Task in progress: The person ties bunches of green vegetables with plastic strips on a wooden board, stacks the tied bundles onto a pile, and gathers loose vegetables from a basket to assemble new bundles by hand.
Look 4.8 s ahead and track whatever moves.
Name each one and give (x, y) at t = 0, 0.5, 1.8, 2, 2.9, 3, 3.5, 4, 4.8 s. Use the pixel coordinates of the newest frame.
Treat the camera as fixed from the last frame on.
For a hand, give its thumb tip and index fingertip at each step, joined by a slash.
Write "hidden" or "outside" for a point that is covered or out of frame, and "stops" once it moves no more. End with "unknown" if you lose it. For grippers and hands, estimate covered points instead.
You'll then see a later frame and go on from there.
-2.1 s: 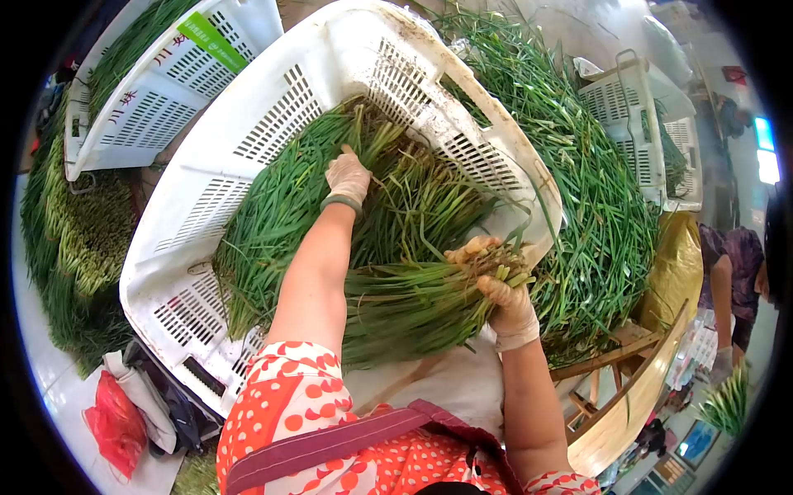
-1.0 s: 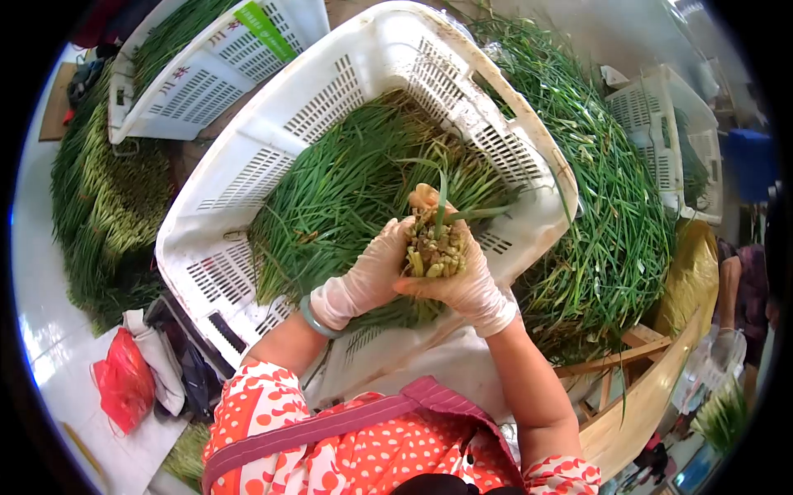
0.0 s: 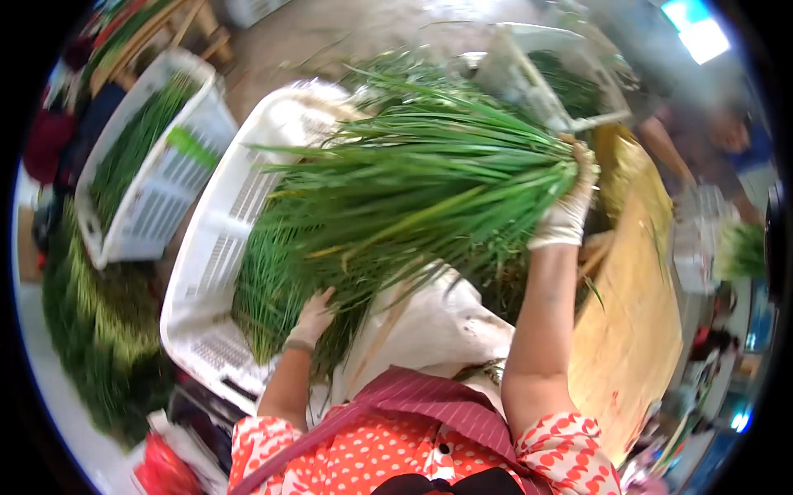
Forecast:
bunch of green garlic chives: (434, 179) (603, 226) (610, 302) (614, 304) hidden hidden (714, 352) (715, 350) (718, 390)
left hand: (339, 305)/(332, 289) (527, 369)/(539, 336) (626, 305)/(603, 299) (629, 300)/(612, 300) (707, 403)/(728, 373) (700, 408)/(724, 375) (671, 398)/(690, 361) (653, 393)/(681, 359) (696, 422)/(719, 388)
right hand: (583, 148)/(572, 141) (680, 291)/(676, 285) (639, 335)/(629, 328) (630, 326)/(621, 314) (698, 405)/(722, 363) (695, 415)/(720, 370) (662, 405)/(691, 363) (682, 397)/(706, 363) (680, 411)/(714, 371)

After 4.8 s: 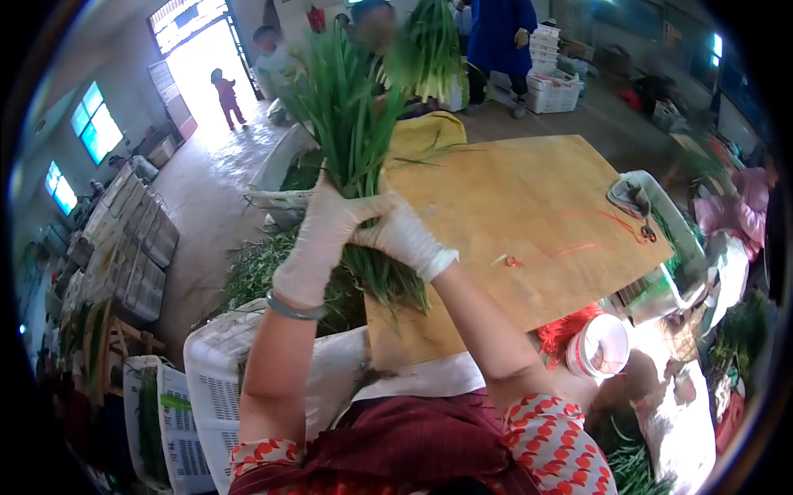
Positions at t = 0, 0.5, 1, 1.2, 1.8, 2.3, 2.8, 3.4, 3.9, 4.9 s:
bunch of green garlic chives: (357, 167) (294, 204) (215, 275) (191, 295) (192, 319) (192, 331) (180, 348) (181, 339) (183, 340) (176, 358)
left hand: (391, 197)/(368, 158) (280, 168)/(283, 164) (137, 267)/(139, 258) (118, 307)/(118, 299) (140, 340)/(142, 323) (135, 374)/(133, 350) (134, 391)/(127, 375) (136, 375)/(128, 362) (137, 380)/(127, 366) (135, 400)/(136, 399)
right hand: (339, 237)/(353, 171) (368, 298)/(381, 239) (369, 309)/(363, 294) (396, 242)/(393, 244) (217, 235)/(218, 241) (239, 240)/(239, 245) (313, 184)/(318, 186) (208, 263)/(198, 254) (241, 230)/(237, 231) (288, 228)/(288, 236)

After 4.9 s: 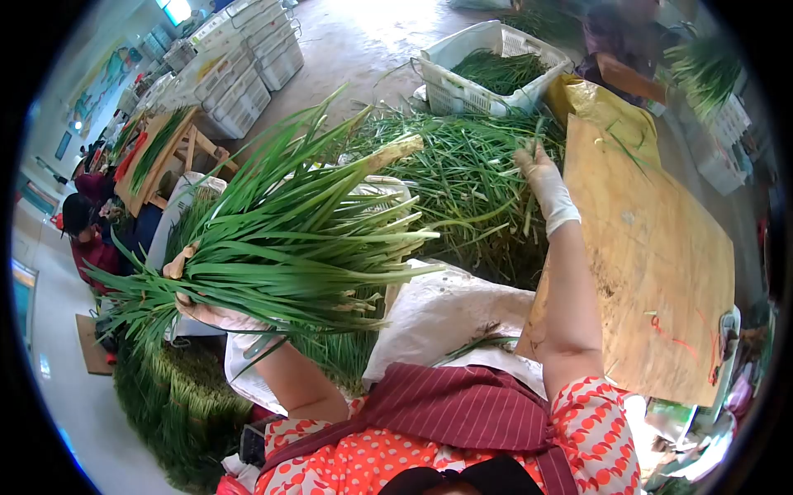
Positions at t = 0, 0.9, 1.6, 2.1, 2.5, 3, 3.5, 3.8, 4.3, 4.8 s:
bunch of green garlic chives: (279, 241) (285, 242) (286, 259) (281, 270) (282, 270) (281, 288) (282, 289) (282, 287) (268, 290) (268, 291)
left hand: (183, 295)/(183, 289) (184, 300)/(187, 291) (192, 307)/(177, 286) (187, 321)/(173, 292) (189, 325)/(171, 297) (177, 326)/(164, 304) (175, 329)/(162, 308) (170, 303)/(167, 301) (173, 336)/(164, 312) (167, 328)/(160, 306)
right hand: (521, 146)/(509, 152) (422, 161)/(423, 111) (465, 142)/(469, 122) (508, 114)/(497, 110) (391, 180)/(384, 174) (471, 152)/(486, 130) (463, 160)/(457, 168) (425, 164)/(408, 161) (405, 207)/(388, 199) (397, 249)/(377, 227)

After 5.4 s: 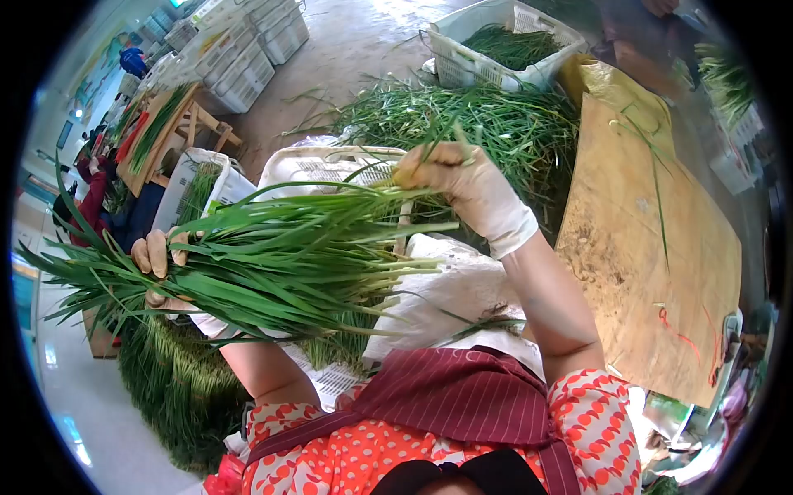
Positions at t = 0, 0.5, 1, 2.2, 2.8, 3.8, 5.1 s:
bunch of green garlic chives: (260, 260) (266, 260) (274, 253) (349, 246) (317, 248) (354, 198) (336, 205)
left hand: (165, 300)/(150, 274) (160, 296)/(150, 275) (172, 295)/(158, 266) (179, 248)/(176, 223) (160, 242)/(160, 209) (204, 220)/(222, 186) (189, 232)/(194, 202)
right hand: (412, 176)/(403, 171) (497, 168)/(511, 139) (414, 132)/(400, 149) (440, 137)/(418, 146) (558, 138)/(535, 123) (593, 137)/(605, 122) (518, 161)/(502, 118)

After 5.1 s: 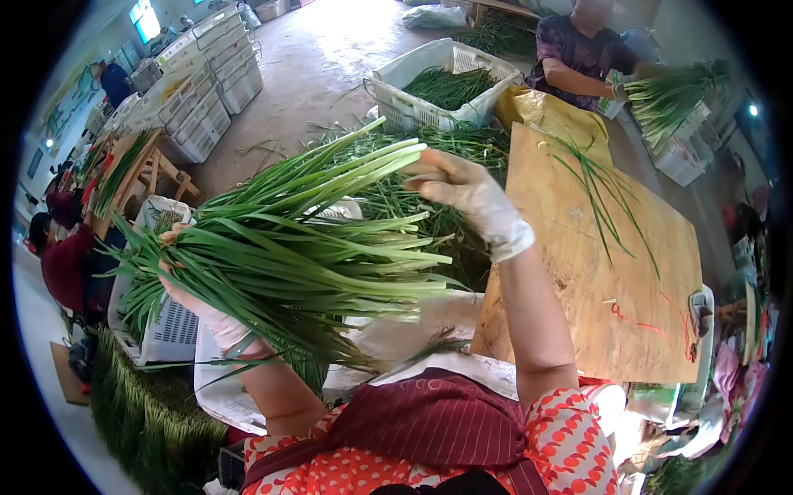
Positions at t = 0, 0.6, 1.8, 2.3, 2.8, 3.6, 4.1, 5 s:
bunch of green garlic chives: (285, 241) (280, 255) (267, 258) (275, 260) (271, 260) (272, 256) (269, 266) (277, 251)
left hand: (164, 263)/(168, 237) (157, 257)/(165, 235) (138, 280)/(139, 251) (147, 281)/(148, 248) (152, 273)/(158, 250) (186, 254)/(181, 242) (185, 256)/(181, 244) (168, 266)/(180, 235)
right hand: (425, 188)/(413, 156) (375, 213)/(365, 192) (496, 158)/(490, 153) (406, 204)/(392, 204) (401, 278)/(385, 236) (453, 203)/(451, 183) (444, 181)/(439, 187) (372, 213)/(361, 203)

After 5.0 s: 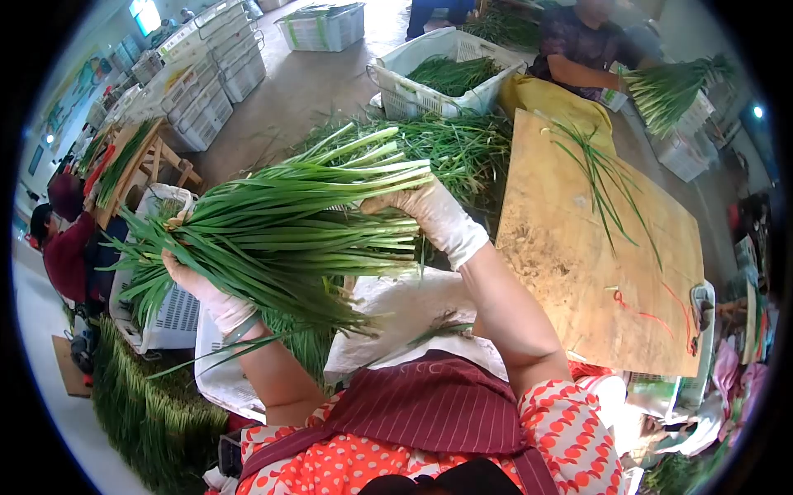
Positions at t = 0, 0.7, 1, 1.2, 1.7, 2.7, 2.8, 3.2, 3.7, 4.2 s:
bunch of green garlic chives: (279, 229) (268, 246) (261, 244) (260, 243) (263, 241) (296, 144) (309, 145) (309, 178) (312, 209) (306, 218)
left hand: (169, 244)/(182, 213) (157, 266)/(158, 242) (154, 262)/(157, 238) (150, 267)/(151, 245) (154, 257)/(162, 229) (300, 94)/(302, 60) (307, 100)/(324, 72) (219, 166)/(211, 142) (204, 219)/(211, 208) (202, 237)/(211, 224)
right hand: (375, 185)/(364, 177) (467, 148)/(464, 129) (372, 221)/(362, 203) (391, 192)/(390, 183) (371, 238)/(356, 199) (308, 167)/(298, 127) (315, 179)/(299, 142) (495, 128)/(504, 105) (421, 169)/(412, 167) (438, 154)/(438, 150)

